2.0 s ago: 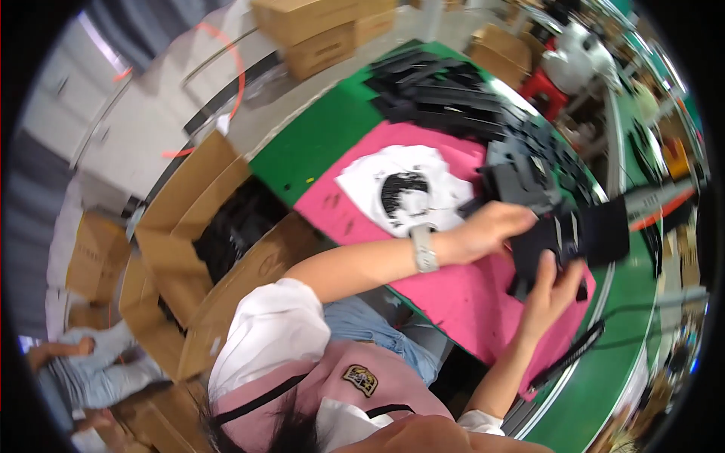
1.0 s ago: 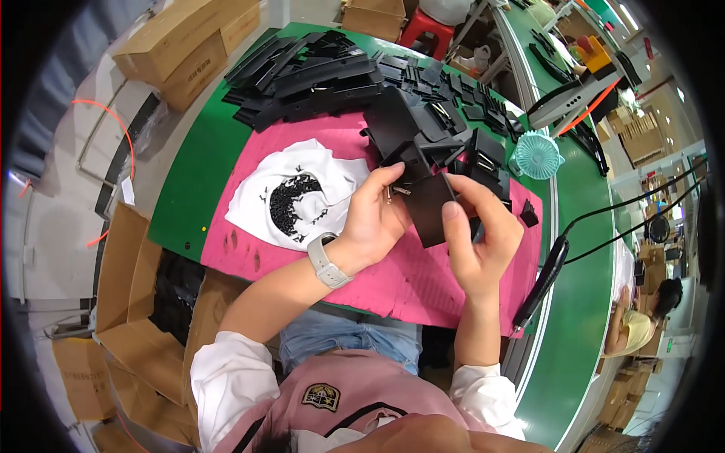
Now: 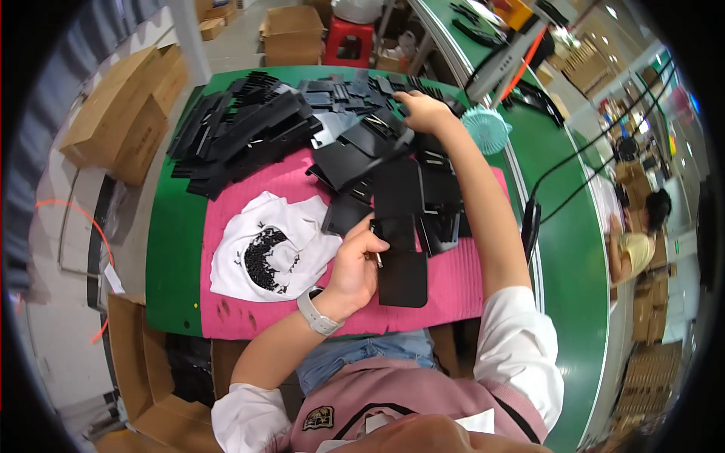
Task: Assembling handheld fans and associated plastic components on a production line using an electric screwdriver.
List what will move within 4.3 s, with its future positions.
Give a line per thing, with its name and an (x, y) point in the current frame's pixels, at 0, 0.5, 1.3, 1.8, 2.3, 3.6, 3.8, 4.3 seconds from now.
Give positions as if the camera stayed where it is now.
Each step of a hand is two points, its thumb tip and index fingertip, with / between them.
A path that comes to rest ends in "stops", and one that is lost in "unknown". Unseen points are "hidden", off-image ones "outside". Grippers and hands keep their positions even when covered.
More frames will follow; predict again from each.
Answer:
black folding plastic stand: (399, 232) (391, 276) (382, 237) (386, 238) (354, 212) (290, 343) (312, 343) (340, 286)
small black hinge piece: hidden hidden (460, 215) (418, 229) hidden hidden hidden hidden
left hand: (375, 239)/(394, 218) (374, 276)/(405, 253) (376, 251)/(378, 217) (383, 254)/(372, 214) (327, 231)/(327, 212) (258, 305)/(289, 280) (289, 300)/(292, 271) (275, 276)/(295, 247)
right hand: (404, 119)/(394, 93) (497, 184)/(500, 167) (472, 214)/(472, 200) (431, 242)/(436, 234) (384, 245)/(397, 226) (302, 326)/(301, 308) (346, 325)/(353, 309) (392, 327)/(393, 315)

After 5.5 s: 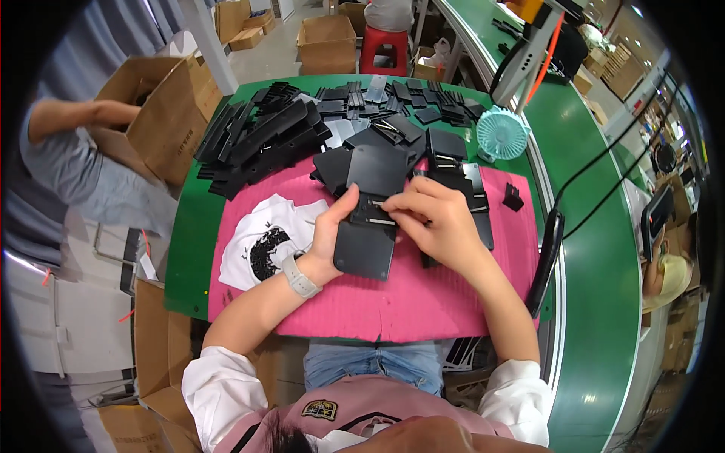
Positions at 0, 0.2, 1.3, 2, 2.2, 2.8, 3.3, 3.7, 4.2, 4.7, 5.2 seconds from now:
black folding plastic stand: (372, 212) (377, 231) (385, 240) (386, 242) (381, 240) (377, 240) stops
left hand: (350, 183)/(389, 191) (363, 202)/(390, 205) (366, 215)/(398, 226) (372, 215)/(400, 221) (357, 212)/(393, 219) (365, 212)/(391, 219) (370, 219)/(395, 223) (372, 221)/(394, 221) (344, 221)/(378, 245) (344, 221)/(374, 248) (356, 220)/(380, 236)
right hand: (399, 216)/(393, 208) (398, 230)/(401, 222) (397, 244)/(401, 238) (403, 245)/(408, 244) (408, 243)/(413, 236) (396, 256)/(398, 247) (389, 260)/(392, 254) (385, 262)/(391, 258) stops

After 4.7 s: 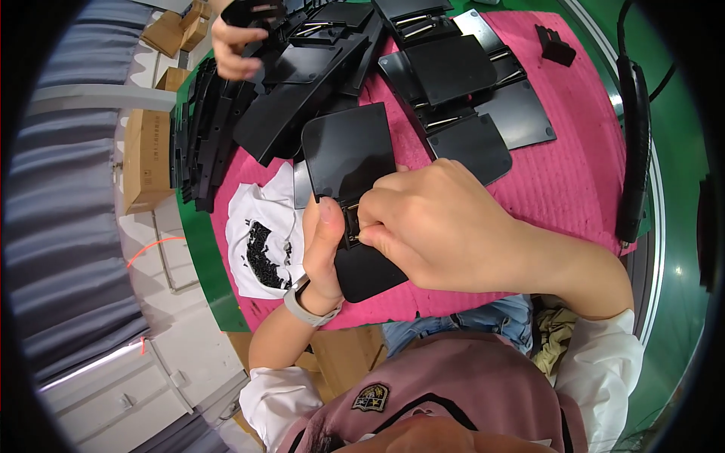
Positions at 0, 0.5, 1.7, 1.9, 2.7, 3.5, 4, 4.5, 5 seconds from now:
black folding plastic stand: (358, 211) (359, 210) (364, 210) (377, 212) (416, 208) (410, 207) (361, 172) (367, 182) (384, 236)
small black cover plate: hidden hidden hidden hidden hidden hidden (368, 169) (377, 181) (391, 234)
left hand: (302, 197)/(368, 206) (311, 192)/(366, 189) (332, 196)/(370, 167) (347, 197)/(382, 177) (396, 177)/(410, 186) (392, 174)/(412, 185) (328, 171)/(357, 144) (343, 185)/(355, 148) (372, 244)/(338, 214)
right hand: (379, 232)/(386, 224) (380, 227)/(392, 223) (380, 225)/(398, 220) (386, 227)/(414, 212) outside outside (382, 155)/(370, 112) (394, 197)/(388, 111) (413, 188)/(396, 146)

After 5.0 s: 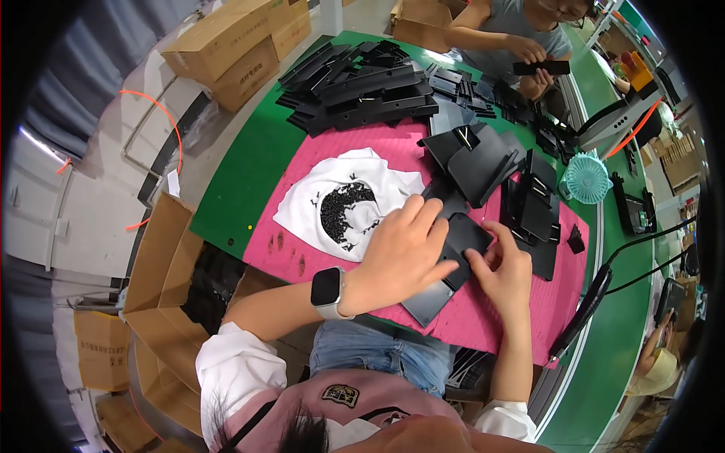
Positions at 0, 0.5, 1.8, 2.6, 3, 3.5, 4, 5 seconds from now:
black electric screwdriver: (582, 309) (592, 296) (624, 294) (595, 292) (584, 278) (584, 267) (571, 258) (583, 279)
tiny black screw: hidden hidden (480, 241) (466, 258) (478, 265) hidden hidden hidden
left hand: (451, 265)/(446, 232) (352, 196)/(345, 191) (476, 240)/(480, 243) (465, 265)/(472, 255) (457, 282)/(467, 260) (434, 250)/(436, 221) (437, 251)/(443, 239) (455, 260)/(462, 252)
right hand: (476, 253)/(489, 225) (590, 291)/(601, 288) (648, 307)/(662, 253) (625, 320)/(634, 269) (624, 292)/(623, 249) (551, 271)/(559, 231) (498, 270)/(517, 240) (627, 300)/(626, 251)

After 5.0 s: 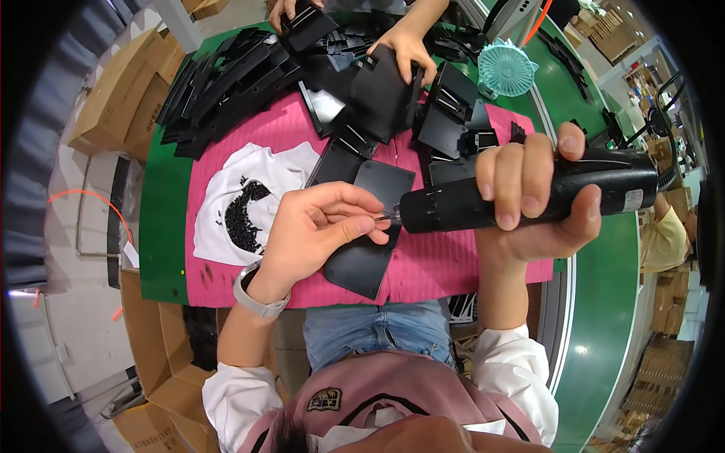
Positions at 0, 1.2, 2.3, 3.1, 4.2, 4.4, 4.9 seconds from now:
black folding plastic stand: (369, 226) (373, 231) (374, 234) (366, 251) (372, 233) (390, 271) (382, 296)
black electric screwdriver: (530, 193) (485, 163) (446, 163) (469, 176) (557, 191) (559, 211) (559, 211)
left hand: (371, 221)/(378, 207) (364, 211)/(354, 194) (364, 214)/(353, 202) (357, 213)/(351, 198) (362, 251)/(346, 206) (377, 289)/(388, 246) (391, 311)/(372, 283)
right hand: (606, 200)/(581, 134) (402, 192)/(408, 140) (362, 216)/(376, 154) (352, 237)/(360, 177) (537, 204)/(567, 178) (413, 279)/(392, 229) (425, 325)/(427, 291)

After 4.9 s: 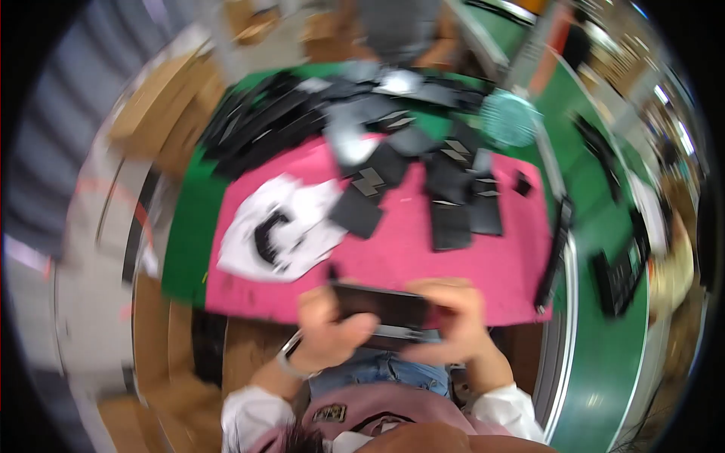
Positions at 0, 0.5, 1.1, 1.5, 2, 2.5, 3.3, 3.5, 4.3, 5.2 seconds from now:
black folding plastic stand: (379, 314) (179, 338) hidden hidden hidden hidden hidden hidden hidden hidden
black folding plastic stand: (454, 156) (454, 156) (454, 156) (454, 156) (425, 140) (372, 180) (407, 207) (396, 197) (398, 219) (394, 218)
small black hinge piece: (522, 183) (522, 183) (522, 183) (522, 183) (522, 183) (529, 185) (422, 209) (401, 196) hidden hidden
small turquoise fan: (509, 119) (509, 119) (522, 126) stops
left hand: (383, 324)/(373, 302) (166, 343)/(170, 336) (161, 321)/(164, 318) (203, 250)/(197, 239) (387, 160)/(402, 155) (356, 172)/(393, 173) (402, 208)/(400, 183) (399, 203)/(391, 179) (384, 193)/(432, 202) (385, 201)/(414, 188)
right hand: (414, 342)/(420, 314) (405, 319)/(402, 309) (522, 130)/(541, 107) (459, 155)/(494, 114) (418, 180)/(436, 137) (533, 190)/(537, 184) (439, 197)/(430, 185) (429, 198)/(434, 187) (451, 205)/(460, 187) (413, 231)/(418, 226)

